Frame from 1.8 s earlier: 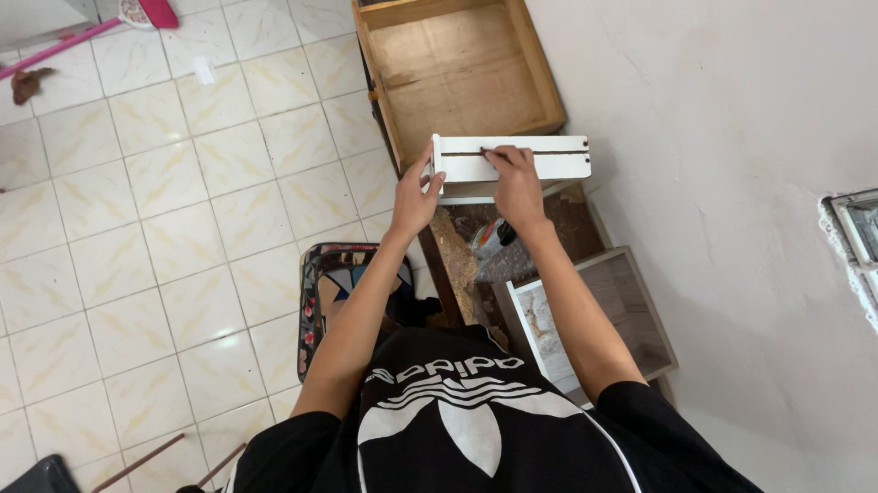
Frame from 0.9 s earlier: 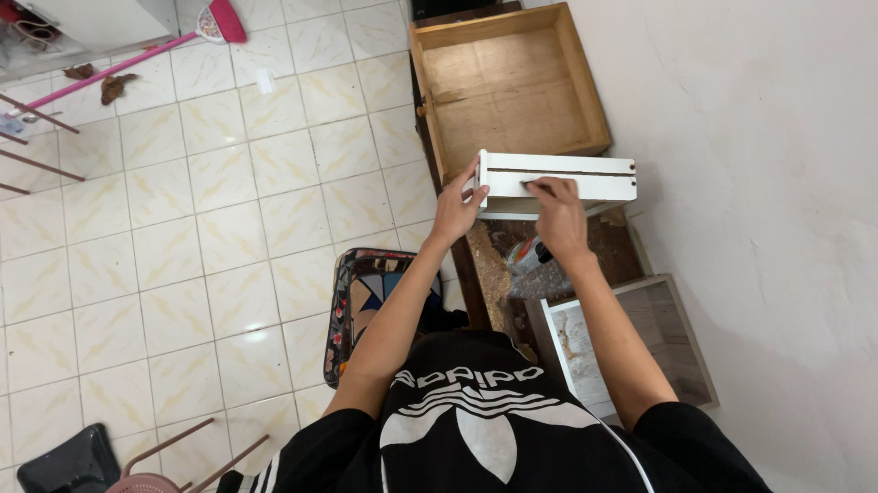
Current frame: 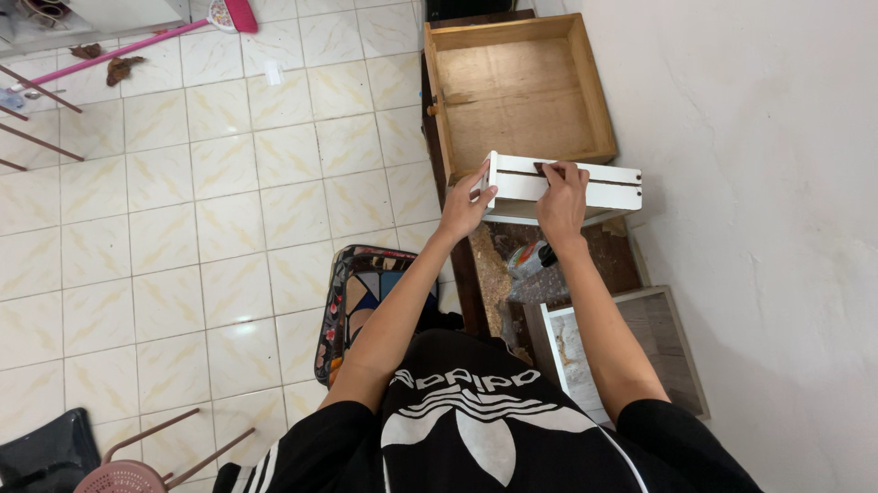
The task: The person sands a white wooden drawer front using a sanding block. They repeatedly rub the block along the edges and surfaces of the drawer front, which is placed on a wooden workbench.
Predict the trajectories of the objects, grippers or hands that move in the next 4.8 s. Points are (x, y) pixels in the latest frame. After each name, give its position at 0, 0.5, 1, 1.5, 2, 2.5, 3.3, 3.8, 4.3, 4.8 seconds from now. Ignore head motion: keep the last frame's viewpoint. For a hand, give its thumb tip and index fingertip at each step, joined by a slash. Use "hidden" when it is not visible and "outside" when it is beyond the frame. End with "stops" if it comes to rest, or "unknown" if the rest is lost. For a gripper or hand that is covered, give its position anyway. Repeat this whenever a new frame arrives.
small dark sanding block: (540, 167) (506, 184) (514, 163) (570, 178) (507, 181) (539, 158) (554, 170) (608, 178) (555, 189) (567, 167)
right hand: (551, 188)/(541, 166) (528, 201)/(510, 185) (529, 182)/(517, 162) (578, 201)/(570, 183) (524, 205)/(509, 185) (547, 180)/(542, 156) (565, 189)/(556, 170) (614, 197)/(609, 178) (571, 214)/(558, 194) (577, 188)/(567, 167)

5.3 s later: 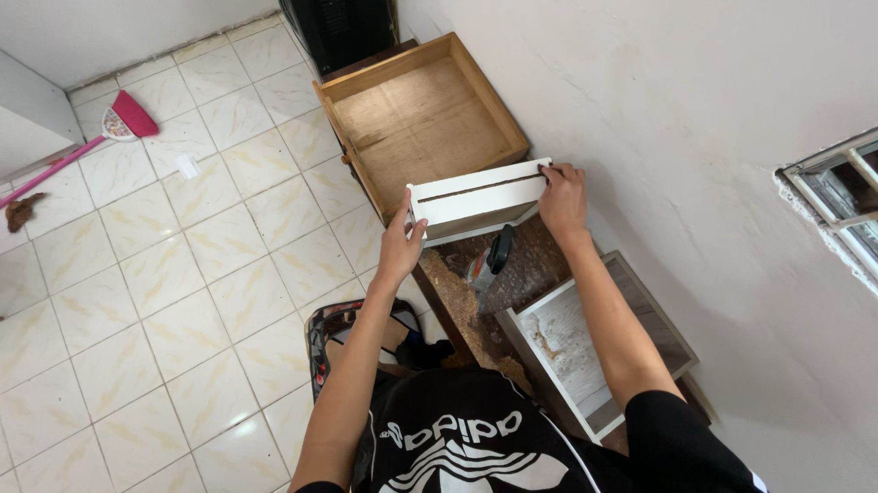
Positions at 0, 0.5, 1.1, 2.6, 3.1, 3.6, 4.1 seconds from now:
small dark sanding block: (542, 168) (489, 206) (501, 183) (496, 187) (509, 167) (546, 177) (499, 191)
left hand: (425, 221)/(405, 189) (428, 223)/(419, 189) (458, 223)/(423, 188) (450, 224)/(420, 191) stops
right hand: (552, 185)/(542, 171) (512, 218)/(493, 206) (520, 198)/(507, 188) (515, 207)/(500, 190) (518, 185)/(509, 170) (552, 191)/(544, 175) (513, 207)/(502, 193)

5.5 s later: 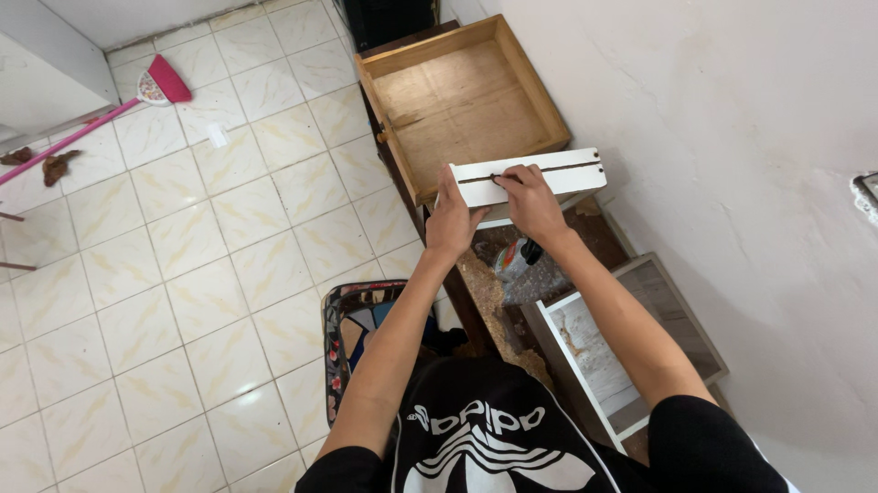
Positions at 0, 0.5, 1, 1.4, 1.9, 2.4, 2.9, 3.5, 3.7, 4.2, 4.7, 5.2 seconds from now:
small dark sanding block: (495, 178) (531, 158) (511, 170) (459, 165) (470, 159) (498, 171) (461, 175) (477, 162) (463, 179) (489, 160) (486, 206) (497, 167)
left hand: (489, 208)/(443, 164) (464, 198)/(443, 163) (464, 198)/(442, 169) (462, 198)/(443, 169) (461, 197)/(442, 170) (463, 198)/(443, 171) (462, 197)/(443, 171) (463, 197)/(444, 170) (462, 199)/(444, 170) (461, 199)/(444, 172) (466, 202)/(448, 172) (468, 206)/(448, 175)
right hand: (514, 191)/(501, 180) (540, 170)/(531, 156) (524, 186)/(510, 171) (476, 178)/(462, 165) (481, 171)/(470, 155) (511, 184)/(499, 171) (480, 188)/(461, 178) (492, 173)/(477, 160) (480, 190)/(462, 179) (500, 170)/(486, 158) (505, 216)/(486, 206) (504, 171)/(496, 157)

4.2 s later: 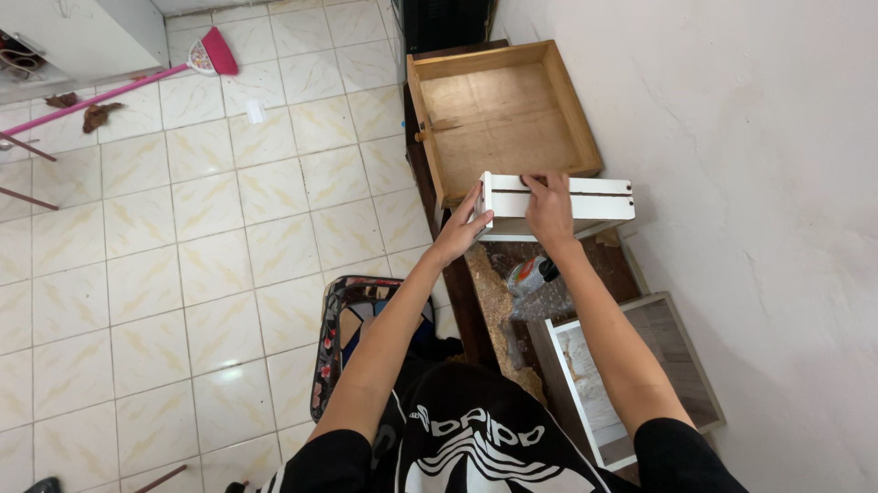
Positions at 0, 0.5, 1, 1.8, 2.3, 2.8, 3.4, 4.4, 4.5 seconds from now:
small dark sanding block: (525, 179) (516, 223) (532, 187) (504, 181) (553, 191) (501, 209) (497, 194) (507, 188) (507, 184)
right hand: (535, 191)/(523, 177) (532, 236)/(515, 222) (538, 192)/(533, 178) (514, 194)/(506, 182) (555, 201)/(552, 189) (513, 224)/(503, 210) (508, 214)/(499, 199) (516, 199)/(508, 187) (514, 195)/(508, 182)

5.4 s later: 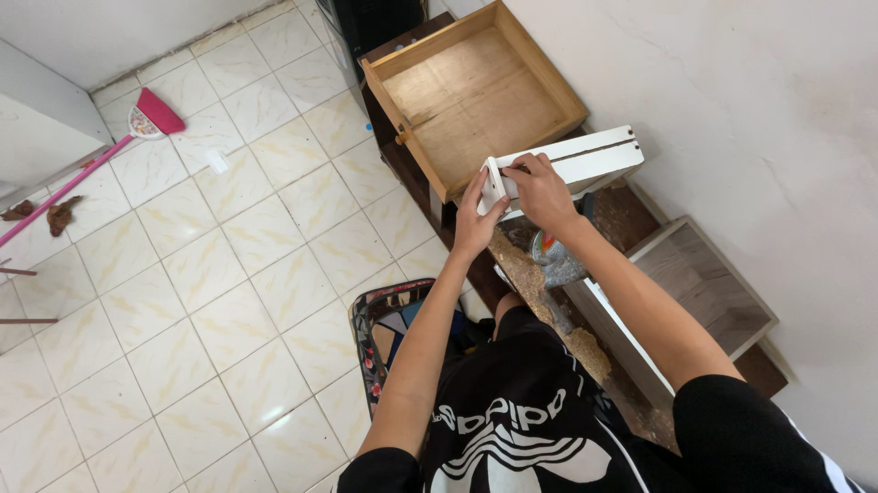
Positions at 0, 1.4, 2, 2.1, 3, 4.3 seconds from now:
small dark sanding block: (505, 170) (505, 168) (529, 152) (506, 169) (525, 171) (535, 151)
right hand: (521, 184)/(507, 173) (524, 180)/(512, 165) (539, 165)/(530, 153) (522, 181)/(512, 167) (537, 184)/(527, 173) (543, 165)/(535, 153)

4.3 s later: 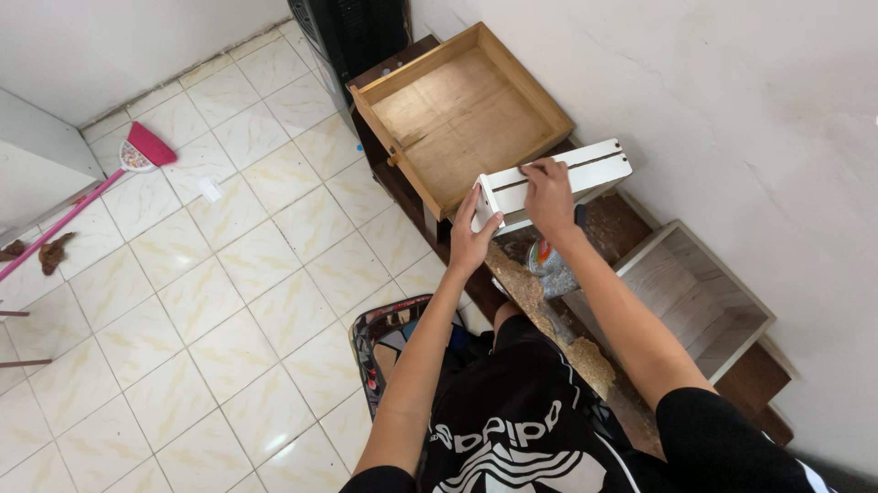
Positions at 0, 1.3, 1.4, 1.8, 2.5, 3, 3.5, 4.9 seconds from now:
small dark sanding block: (524, 167) (532, 171) (511, 177) (530, 193) (529, 192) (496, 183) (543, 166) (592, 156)
right hand: (534, 180)/(525, 169) (541, 183)/(533, 170) (523, 190)/(512, 177) (543, 203)/(531, 193) (542, 207)/(531, 197) (512, 197)/(496, 185) (551, 175)/(543, 165) (600, 161)/(594, 153)

